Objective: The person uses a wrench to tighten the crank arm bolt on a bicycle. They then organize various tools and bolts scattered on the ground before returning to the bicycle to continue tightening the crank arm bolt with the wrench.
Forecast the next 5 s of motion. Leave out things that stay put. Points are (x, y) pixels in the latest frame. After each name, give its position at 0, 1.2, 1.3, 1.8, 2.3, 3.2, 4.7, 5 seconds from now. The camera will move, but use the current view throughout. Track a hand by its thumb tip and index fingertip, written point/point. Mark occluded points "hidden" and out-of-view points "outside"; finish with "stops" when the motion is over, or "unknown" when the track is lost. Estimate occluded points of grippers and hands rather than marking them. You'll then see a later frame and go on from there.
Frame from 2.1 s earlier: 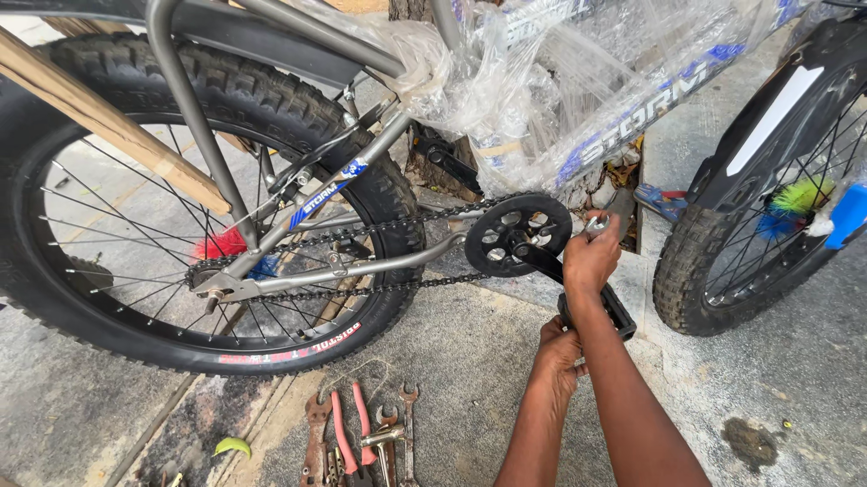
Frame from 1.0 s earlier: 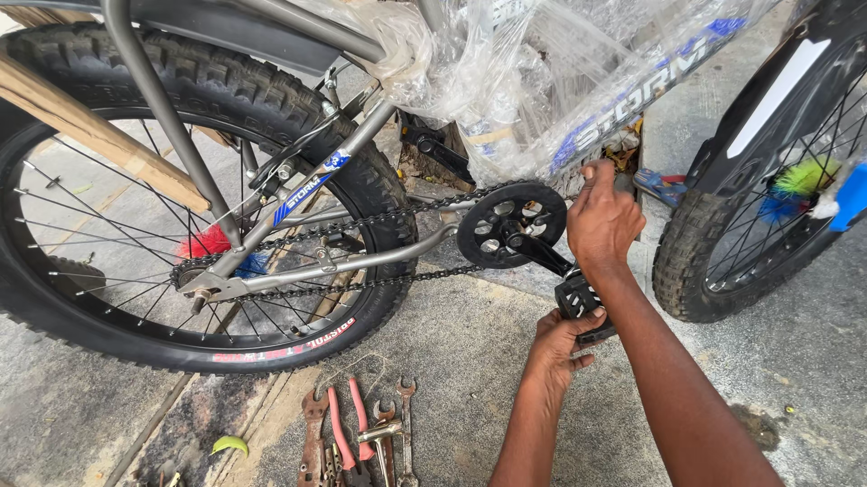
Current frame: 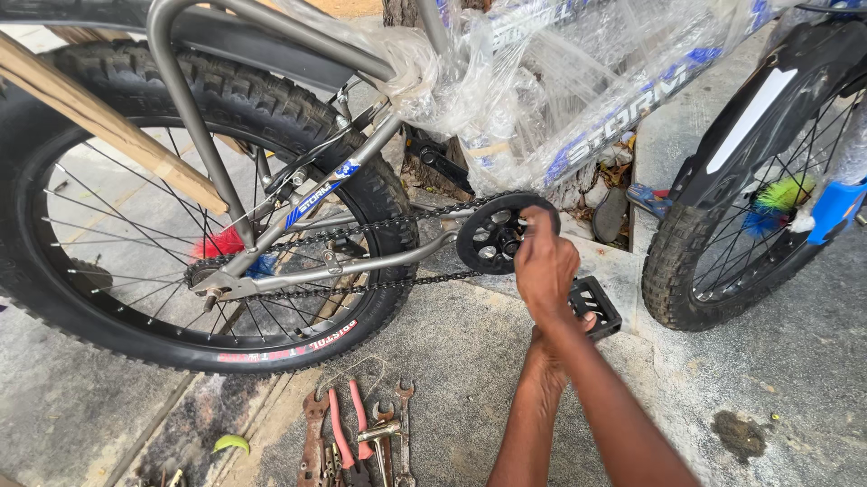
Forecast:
small silver wrench: (526, 233) (589, 228) (524, 254) (524, 254) (523, 248) (515, 265) (616, 249) (566, 265)
left hand: (595, 321)/(582, 313) (577, 323)/(578, 325) (569, 317)/(570, 312) (574, 318)/(575, 320) (576, 325)/(580, 325) (582, 324)/(581, 325) (593, 318)/(584, 324) (594, 318)/(584, 323)
right hand: (549, 224)/(549, 206) (572, 224)/(564, 212) (529, 248)/(520, 235) (520, 248)/(516, 239) (517, 245)/(514, 232) (508, 261)/(507, 249) (617, 241)/(615, 233) (559, 260)/(558, 256)

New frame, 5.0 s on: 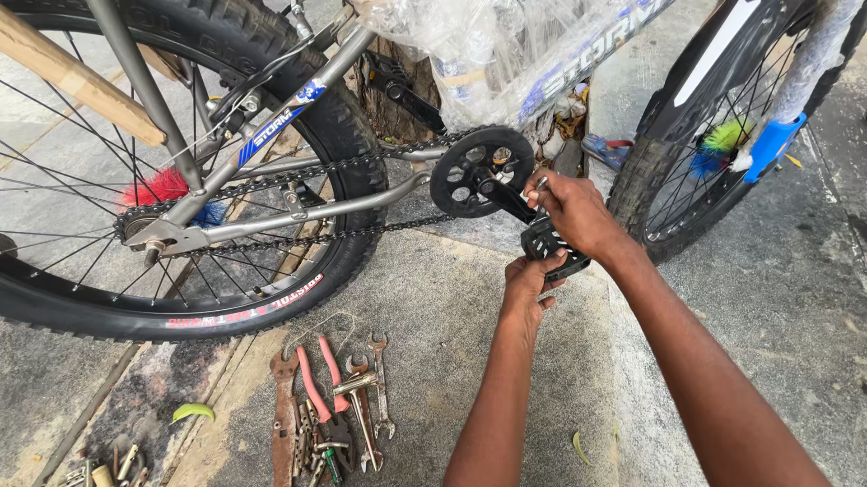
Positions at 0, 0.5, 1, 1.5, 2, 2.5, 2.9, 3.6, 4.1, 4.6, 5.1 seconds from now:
small silver wrench: (540, 196) (518, 197) (554, 183) (560, 184) (558, 190) (538, 190) (549, 174) (562, 186) (548, 179) (559, 195) (541, 181)
left hand: (564, 251)/(553, 258) (556, 255)/(549, 258) (560, 251)/(552, 257) (563, 254)/(554, 259) (560, 256)/(552, 262) (558, 258)/(551, 260) (570, 250)/(538, 253) (573, 248)/(528, 239) (563, 250)/(542, 241) (563, 251)/(550, 235) (560, 253)/(538, 247)
right hand: (534, 192)/(532, 188) (506, 195)/(525, 192) (548, 159)/(557, 168) (560, 166)/(573, 167) (553, 163)/(566, 177) (534, 161)/(551, 164) (543, 147)/(555, 154) (557, 152)/(563, 178) (545, 137)/(538, 173) (551, 176)/(563, 177) (532, 162)/(548, 165)

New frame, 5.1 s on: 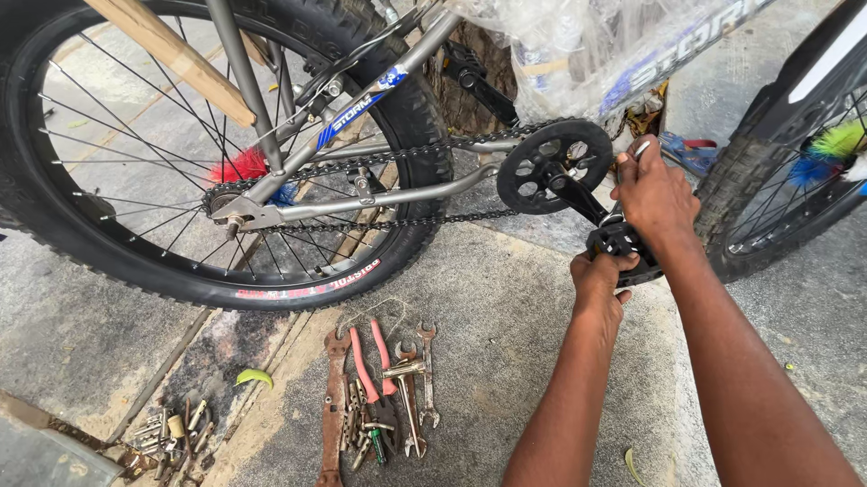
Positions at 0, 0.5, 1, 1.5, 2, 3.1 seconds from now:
small silver wrench: (626, 176) (635, 189) (630, 186) (620, 190) (646, 184) (636, 189)
right hand: (619, 156)/(635, 160) (633, 177)/(648, 173) (625, 176)/(640, 167) (624, 181)/(633, 167) (643, 174)/(668, 151) (639, 178)/(645, 172)

